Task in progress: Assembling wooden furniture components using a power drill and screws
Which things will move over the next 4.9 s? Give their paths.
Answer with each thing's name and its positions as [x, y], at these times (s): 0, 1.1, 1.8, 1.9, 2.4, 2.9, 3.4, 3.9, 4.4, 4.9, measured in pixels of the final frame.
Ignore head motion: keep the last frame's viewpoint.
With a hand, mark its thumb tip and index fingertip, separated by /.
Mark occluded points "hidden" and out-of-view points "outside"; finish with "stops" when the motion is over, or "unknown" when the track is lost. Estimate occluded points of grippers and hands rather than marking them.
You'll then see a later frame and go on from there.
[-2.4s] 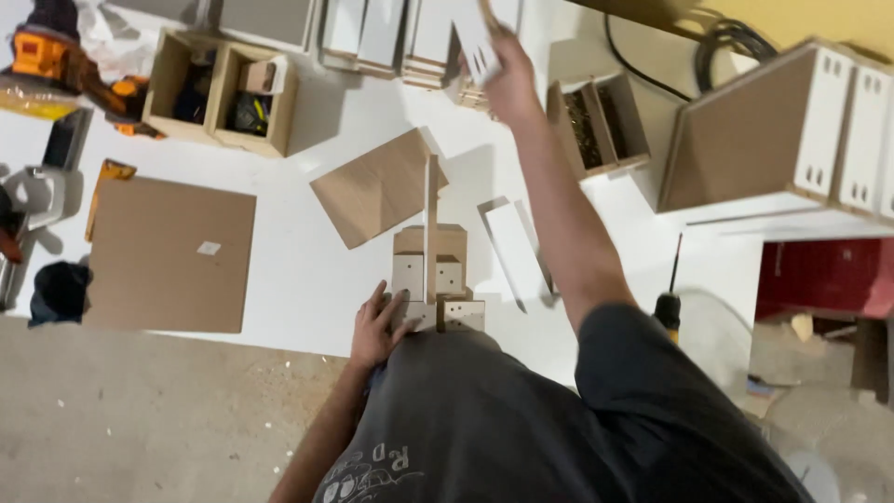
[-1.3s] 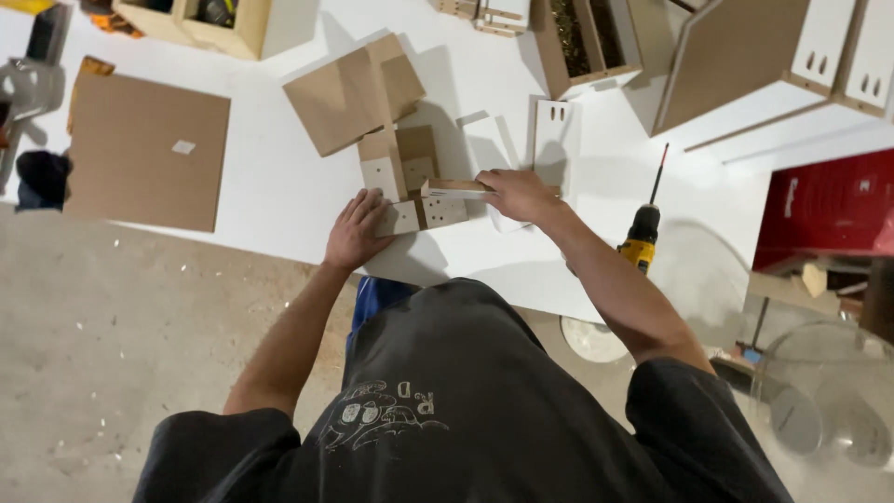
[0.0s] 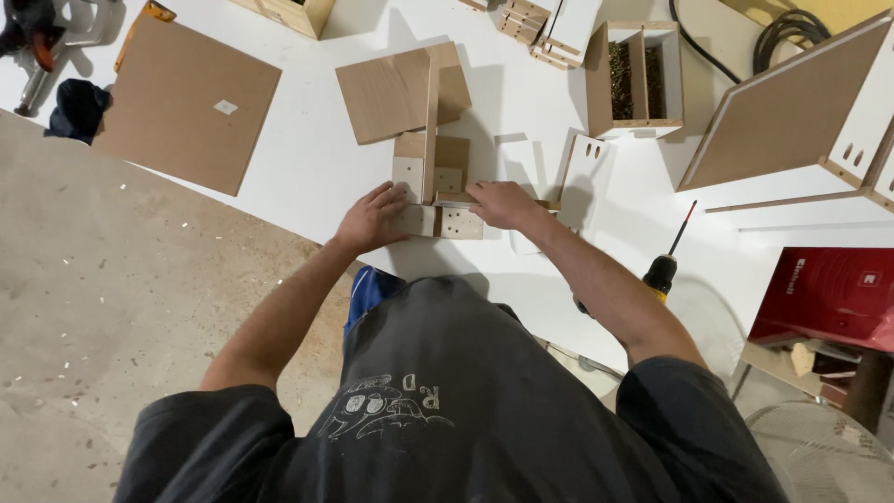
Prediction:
yellow cordless drill: [655, 286] [655, 286] [655, 286] [655, 286] [655, 286] [655, 286] [655, 286] [655, 286] [655, 286] [633, 320]
left hand: [411, 237]/[407, 202] [408, 238]/[409, 202] [406, 236]/[409, 201] [406, 232]/[409, 194] [424, 204]/[426, 191] [430, 201]/[428, 191] [441, 203]/[444, 191] [439, 212]/[452, 186] [466, 314]/[464, 315] [430, 306]/[429, 298]
right hand: [469, 207]/[467, 193] [456, 206]/[452, 192] [454, 207]/[451, 192] [452, 210]/[450, 190] [467, 239]/[494, 225] [605, 143]/[602, 142] [615, 95]/[610, 102] [645, 103]/[639, 94] [465, 323]/[469, 314] [599, 294]/[621, 304]

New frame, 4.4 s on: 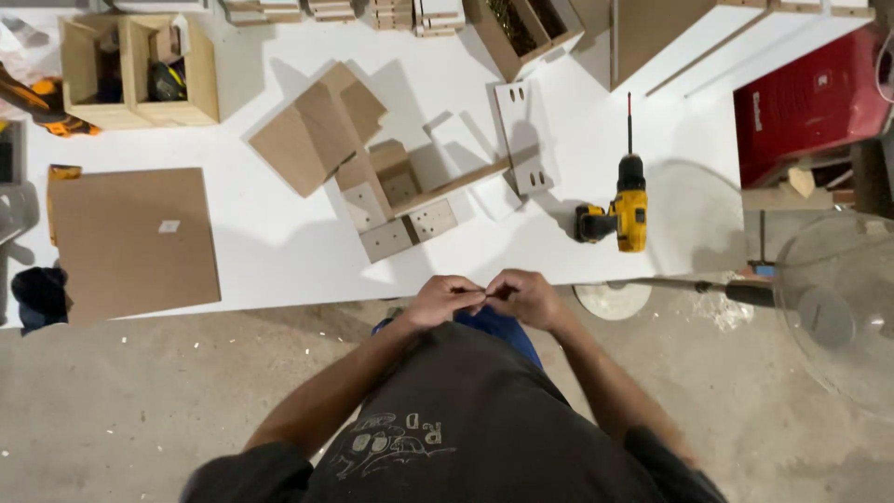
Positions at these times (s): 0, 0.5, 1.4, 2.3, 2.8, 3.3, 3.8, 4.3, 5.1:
yellow cordless drill: [627, 215] [635, 218] [598, 269] [554, 230] [546, 223] [546, 214] [541, 208] [544, 204] [535, 199]
small screw: [483, 292] [467, 285] [438, 273] [423, 223] [420, 215] [418, 213] hidden hidden hidden
left hand: [484, 290]/[483, 292] [450, 300]/[445, 293] [438, 274]/[437, 269] [423, 222]/[423, 227] [424, 230]/[418, 232] [411, 224]/[406, 195] [407, 216]/[395, 202] [404, 234]/[395, 204] [426, 239]/[397, 181]
right hand: [487, 299]/[487, 289] [594, 211]/[619, 210] [559, 279]/[578, 300] [525, 244]/[534, 245] [522, 236]/[526, 240] [520, 230]/[523, 234] [517, 225]/[515, 231] stops

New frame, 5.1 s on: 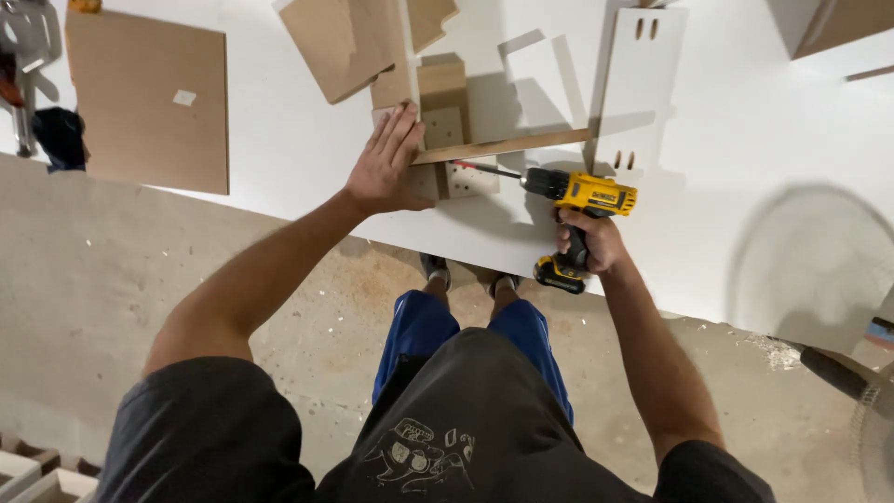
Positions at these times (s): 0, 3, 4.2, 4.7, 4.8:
short white wooden panel: [503, 145] [452, 147] stops
left hand: [441, 204]/[420, 126] [421, 168]/[412, 139] [420, 163]/[410, 145] stops

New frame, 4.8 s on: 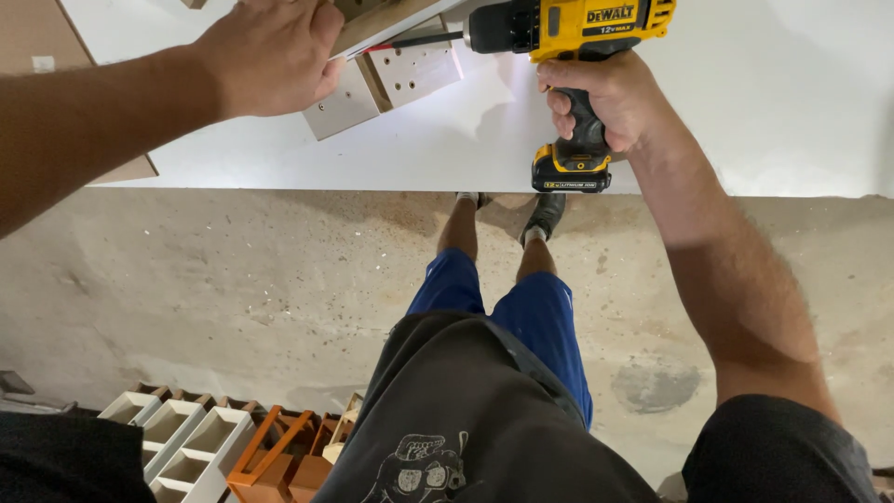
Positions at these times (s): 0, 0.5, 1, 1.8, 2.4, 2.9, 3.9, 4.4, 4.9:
yellow cordless drill: [584, 36] [582, 36] [567, 82] [789, 66] [720, 50] [773, 30] [577, 217] [599, 73] [602, 35]
short white wooden panel: [395, 21] [402, 16] outside outside stops
small screw: hidden hidden hidden hidden hidden outside [389, 94] [371, 38] [363, 40]
left hand: [333, 60]/[313, 34] [336, 60]/[310, 30] [340, 36]/[333, 16] outside outside outside [367, 91]/[367, 91] [378, 47]/[367, 60] [372, 49]/[359, 67]
right hand: [538, 77]/[545, 80] [537, 74]/[535, 78] [516, 116]/[524, 116] [746, 36]/[749, 39] [668, 52]/[702, 2] [798, 9]/[777, 3] [511, 226]/[527, 253] [539, 106]/[561, 117] [543, 80]/[564, 84]

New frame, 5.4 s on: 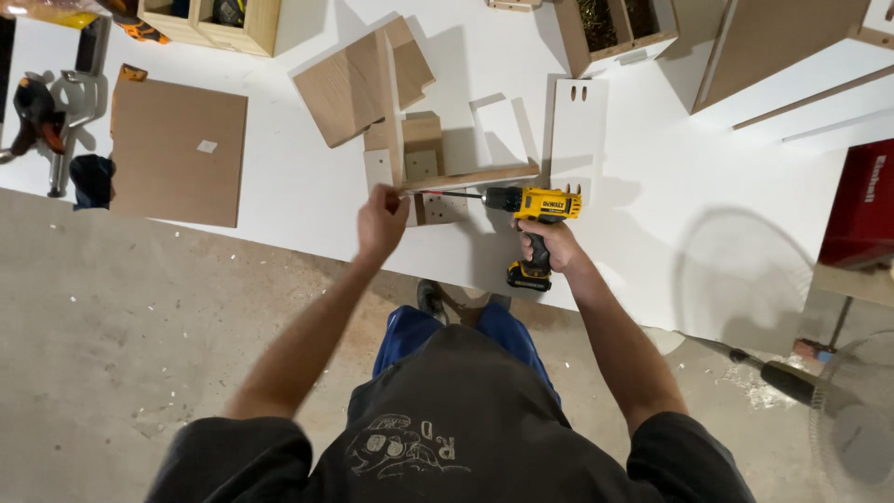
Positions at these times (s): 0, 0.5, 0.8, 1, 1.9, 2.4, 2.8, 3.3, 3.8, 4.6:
yellow cordless drill: [542, 210] [541, 205] [538, 201] [540, 199] [538, 204] [537, 202] [536, 204] [541, 209] [594, 300] [645, 240]
left hand: [413, 204]/[406, 197] [406, 190]/[405, 172] [403, 191]/[401, 175] [402, 190]/[401, 177] [400, 188]/[404, 176] [400, 188]/[402, 176] [400, 188]/[405, 176] [401, 188]/[404, 175] [417, 187]/[410, 172] [392, 197]/[383, 173]
right hand: [514, 220]/[519, 226] [515, 219]/[521, 225] [515, 217]/[520, 221] [515, 215]/[519, 220] [513, 217]/[515, 224] [511, 217]/[512, 225] [509, 218]/[510, 225] [517, 225]/[519, 229] [569, 281]/[582, 279] [584, 295]/[593, 292]

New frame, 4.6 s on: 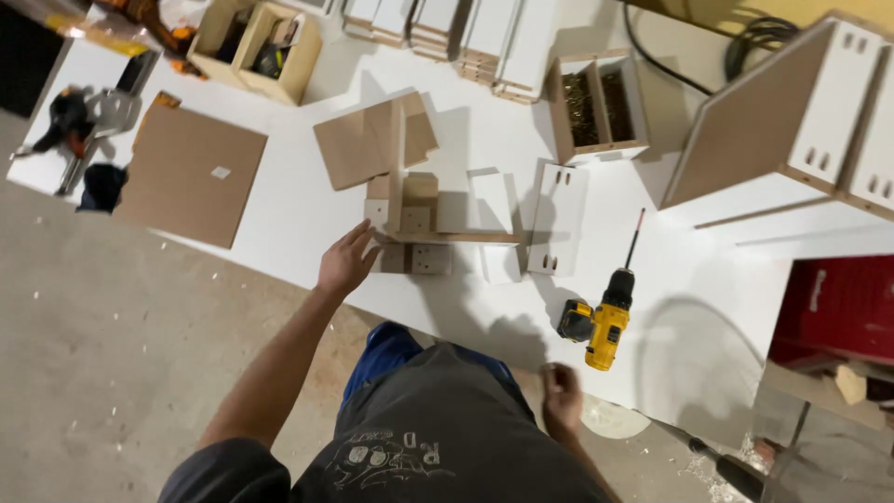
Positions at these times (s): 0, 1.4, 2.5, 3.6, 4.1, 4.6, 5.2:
left hand: [379, 249]/[374, 227] [396, 274]/[388, 224] [397, 213]/[393, 211] [393, 199]/[389, 199] [395, 215]/[391, 216] [400, 217]/[391, 217] [393, 194]/[388, 198]
right hand: [544, 365]/[553, 363] [409, 241]/[409, 242] [412, 246]/[416, 247] [404, 251]/[407, 243] [415, 253]/[412, 233] [414, 251]/[408, 237] [404, 248]/[409, 244]

